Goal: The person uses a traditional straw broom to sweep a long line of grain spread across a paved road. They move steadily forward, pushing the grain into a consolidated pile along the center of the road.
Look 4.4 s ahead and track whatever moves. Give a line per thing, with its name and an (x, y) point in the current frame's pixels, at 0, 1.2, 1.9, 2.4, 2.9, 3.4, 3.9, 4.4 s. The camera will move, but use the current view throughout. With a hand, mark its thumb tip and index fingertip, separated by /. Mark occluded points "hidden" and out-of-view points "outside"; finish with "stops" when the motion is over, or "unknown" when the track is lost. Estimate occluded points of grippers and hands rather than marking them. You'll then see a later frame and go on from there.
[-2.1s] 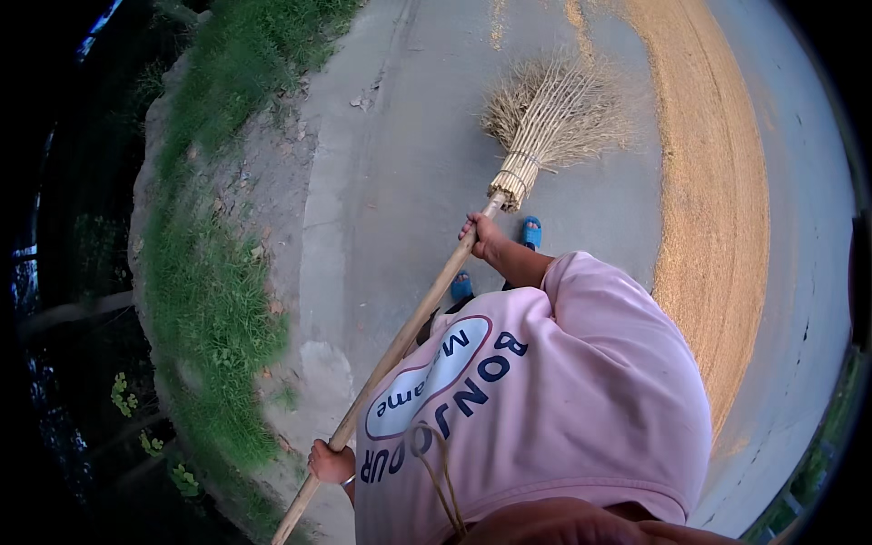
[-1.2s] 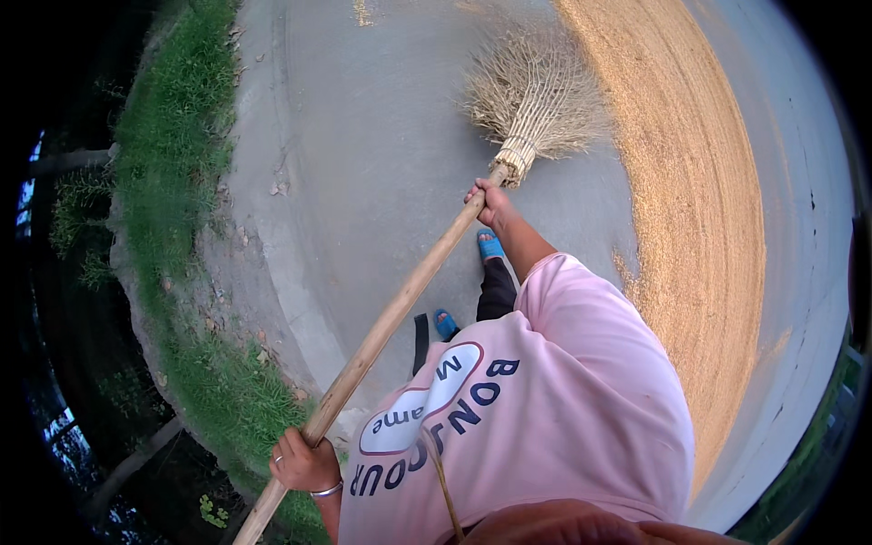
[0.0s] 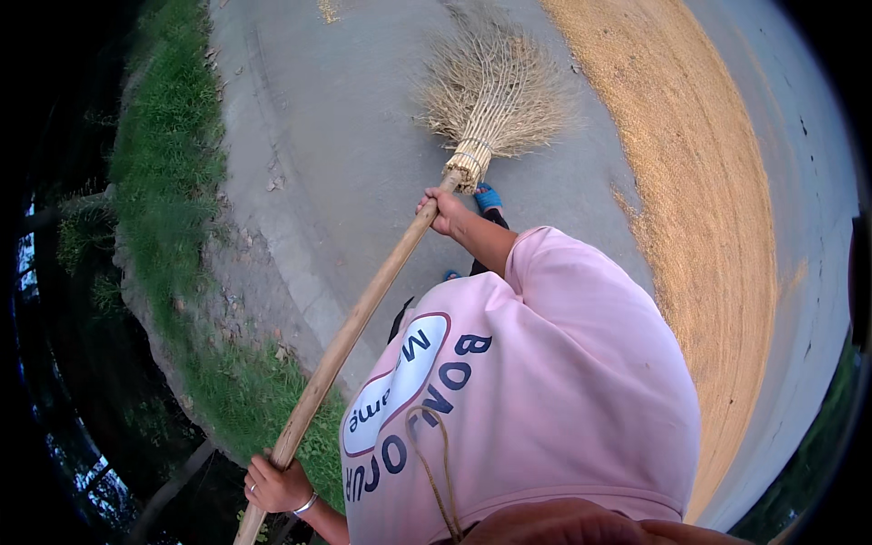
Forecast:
straw broom with wooden handle: (398, 259) (346, 180) (237, 164) (271, 71) (323, 32) (287, 90) (241, 55) (273, 1)
left hand: (265, 451)/(268, 464) (243, 312)/(237, 314) (223, 346)/(221, 348) (155, 193)/(151, 194) (202, 92)/(199, 91) (184, 212)/(179, 213) (179, 170)/(173, 168) (157, 70)/(152, 70)
right hand: (427, 190)/(427, 193) (424, 100)/(425, 103) (249, 140)/(251, 141) (311, 55)/(311, 56) (417, 7)/(417, 9) (358, 41)/(358, 43) (259, 47)/(261, 48) (304, 4)/(305, 5)

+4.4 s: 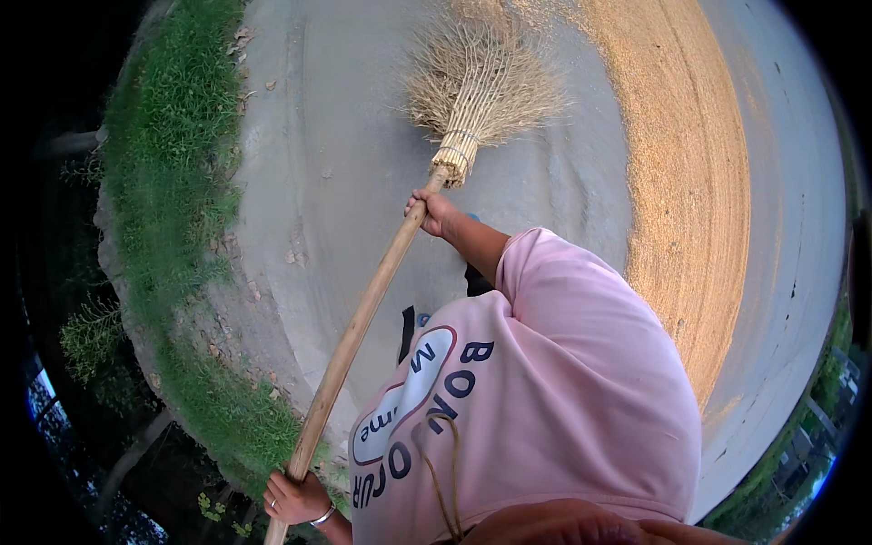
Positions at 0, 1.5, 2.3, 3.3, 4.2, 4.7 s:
straw broom with wooden handle: (392, 259) (384, 326) (409, 188) (245, 121) (397, 33) (281, 127)
left hand: (281, 464)/(286, 480) (219, 395)/(214, 396) (221, 244)/(216, 241) (160, 339)/(161, 344) (213, 116)/(208, 113) (139, 331)/(137, 342)
right hand: (413, 192)/(414, 194) (458, 267)/(456, 269) (520, 154)/(518, 158) (274, 89)/(275, 92) (482, 19)/(482, 22) (332, 80)/(332, 83)

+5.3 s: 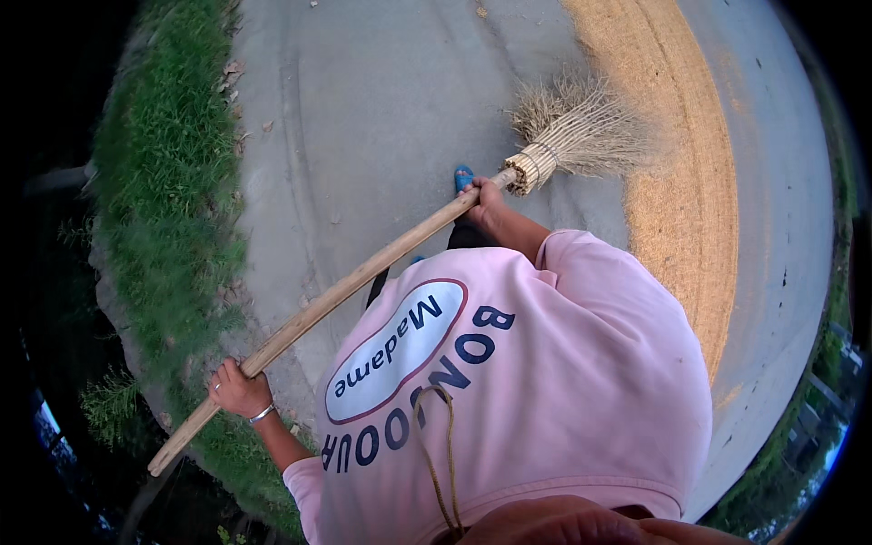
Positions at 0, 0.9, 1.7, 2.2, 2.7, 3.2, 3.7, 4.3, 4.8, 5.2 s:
straw broom with wooden handle: (411, 238) (341, 148) (433, 260) (320, 251) (266, 198) (349, 88) (389, 100) (300, 167) (375, 83) (365, 40)
left hand: (240, 366)/(235, 367) (235, 437)/(233, 451) (322, 407)/(319, 411) (303, 417)/(302, 421) (268, 384)/(273, 389) (203, 207)/(204, 222) (243, 177)/(238, 179) (182, 333)/(181, 342) (230, 131)/(228, 127) (235, 66)/(234, 62)
right hand: (471, 181)/(471, 180) (355, 113)/(355, 117) (458, 197)/(458, 200) (328, 182)/(329, 182) (273, 138)/(274, 139) (393, 57)/(392, 59) (472, 64)/(471, 66) (335, 121)/(336, 122) (467, 67)/(466, 68) (489, 30)/(489, 31)

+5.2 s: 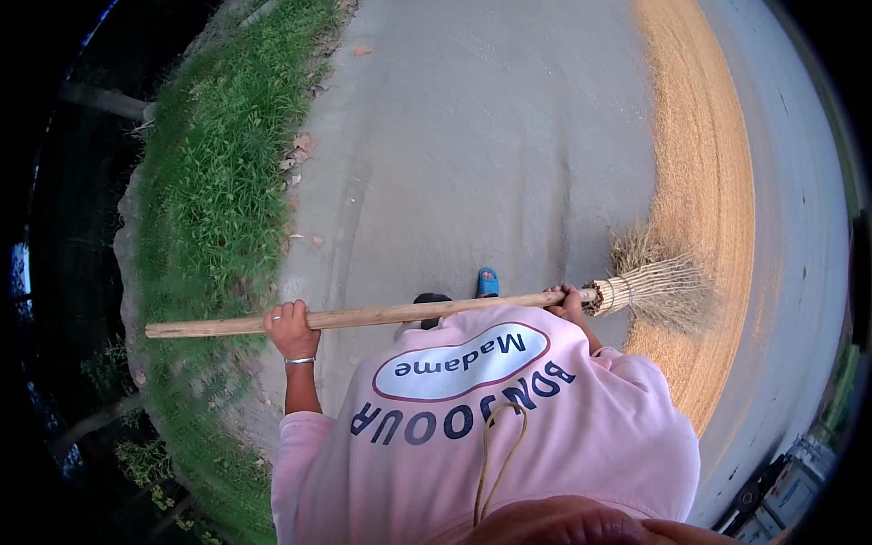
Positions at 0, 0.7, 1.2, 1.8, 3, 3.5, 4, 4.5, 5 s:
straw broom with wooden handle: (443, 309) (352, 211) (367, 135) (515, 81) (388, 9) outside outside outside outside
left hand: (305, 313)/(304, 314) (244, 354)/(242, 360) (231, 285)/(236, 293) (395, 30)/(397, 27) (275, 66)/(273, 64) outside outside outside outside
right hand: (561, 284)/(560, 286) (397, 153)/(398, 155) (389, 115)/(389, 116) (584, 114)/(584, 115) (420, 2)/(421, 3) outside outside outside outside

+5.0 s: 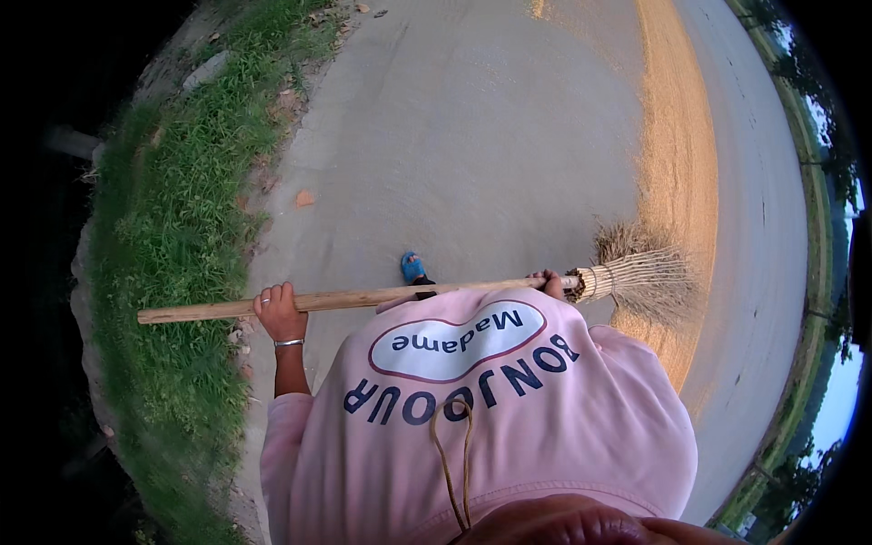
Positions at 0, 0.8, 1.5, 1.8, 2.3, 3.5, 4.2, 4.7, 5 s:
straw broom with wooden handle: (422, 292) (373, 193) (586, 124) (590, 118) (510, 68) (499, 104) outside outside outside
left hand: (293, 300)/(291, 293) (292, 430)/(292, 435) (528, 49)/(529, 54) (558, 40)/(565, 38) (453, 7)/(459, 2) (432, 217)/(444, 223) outside outside outside
right hand: (544, 268)/(543, 271) (380, 143)/(381, 145) (596, 145)/(595, 146) (635, 179)/(636, 180) (605, 141)/(603, 142) (483, 94)/(483, 95) (547, 504)/(547, 504) (520, 538)/(519, 538) (479, 538)/(478, 539)

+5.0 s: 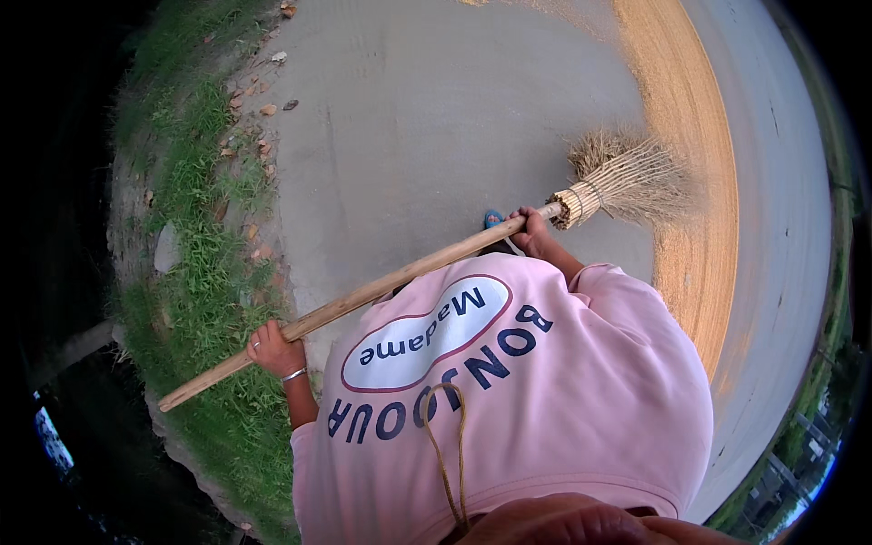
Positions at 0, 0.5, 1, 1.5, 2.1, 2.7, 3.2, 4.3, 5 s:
straw broom with wooden handle: (439, 259) (324, 301) (420, 257) (527, 230) (438, 157) (411, 86) (372, 56) (477, 10) outside
left hand: (283, 334)/(279, 331) (256, 489)/(256, 493) (236, 377)/(233, 384) (397, 176)/(400, 174) (354, 128)/(357, 119) (259, 227)/(253, 228) (271, 222)/(284, 226) outside (286, 56)/(287, 53)
right hand: (516, 209)/(515, 212) (334, 252)/(336, 252) (455, 216)/(454, 217) (595, 252)/(594, 253) (589, 187)/(586, 191) (453, 58)/(453, 60) (372, 49)/(373, 52) (578, 46)/(578, 47) outside

